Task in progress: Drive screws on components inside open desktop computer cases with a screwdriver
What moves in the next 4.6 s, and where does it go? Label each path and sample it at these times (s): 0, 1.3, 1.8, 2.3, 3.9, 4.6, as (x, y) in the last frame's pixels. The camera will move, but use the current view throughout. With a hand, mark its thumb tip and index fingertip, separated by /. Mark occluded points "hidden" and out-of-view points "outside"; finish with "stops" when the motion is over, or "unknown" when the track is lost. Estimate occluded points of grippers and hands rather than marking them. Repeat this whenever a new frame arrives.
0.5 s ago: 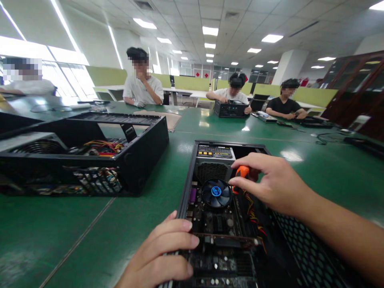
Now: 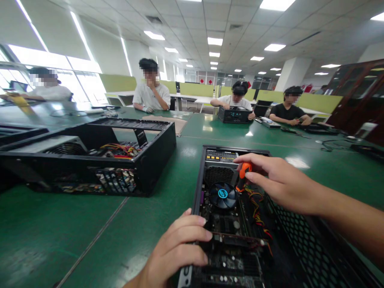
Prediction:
orange and black screwdriver: (244, 171) (227, 164) hidden hidden (207, 244) (214, 247)
black computer case with black fan and mesh side: (249, 224) hidden hidden (230, 133) (268, 107) (268, 107)
left hand: outside/(205, 265) outside/(206, 259) outside/(206, 261) (193, 262)/(186, 235) (219, 240)/(214, 250) (229, 259)/(225, 252)
right hand: (246, 172)/(231, 163) (231, 168)/(226, 167) unknown

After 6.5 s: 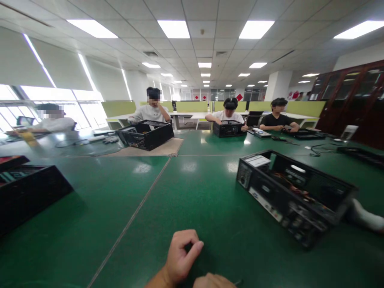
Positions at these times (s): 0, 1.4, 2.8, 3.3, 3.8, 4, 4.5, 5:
orange and black screwdriver: hidden (315, 209) (253, 210) (240, 214) (240, 218) (241, 218) (240, 223) (211, 224)
black computer case with turquoise fan: (292, 194) (241, 226) (235, 235) (224, 224) (219, 224) (219, 223) (220, 226) (215, 236)
left hand: (203, 240)/(198, 254) (207, 262)/(201, 257) (214, 217)/(222, 215) (199, 203)/(192, 221) stops
right hand: (254, 265)/(237, 263) (305, 209)/(311, 188) (254, 215)/(243, 210) (242, 217)/(232, 216) (241, 220)/(231, 219) (243, 221)/(233, 218) (242, 228)/(233, 228) (214, 226)/(204, 227)

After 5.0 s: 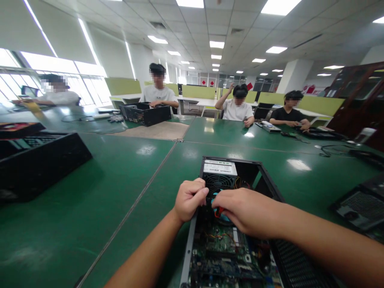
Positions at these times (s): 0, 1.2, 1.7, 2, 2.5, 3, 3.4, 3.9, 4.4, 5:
orange and black screwdriver: (221, 211) hidden (314, 191) (288, 202) (234, 225) (266, 185) (248, 179) (247, 185) (242, 186) (221, 185)
black computer case with black fan and mesh side: (361, 210) (361, 210) (294, 179) (293, 181) (270, 206) (260, 219) (258, 206) (250, 202) (248, 205) (247, 207)
black computer case with turquoise fan: (240, 228) (238, 232) (141, 197) (133, 187) (110, 157) stops
left hand: (209, 189)/(202, 209) (205, 205)/(194, 211) (96, 175)/(92, 196) unknown

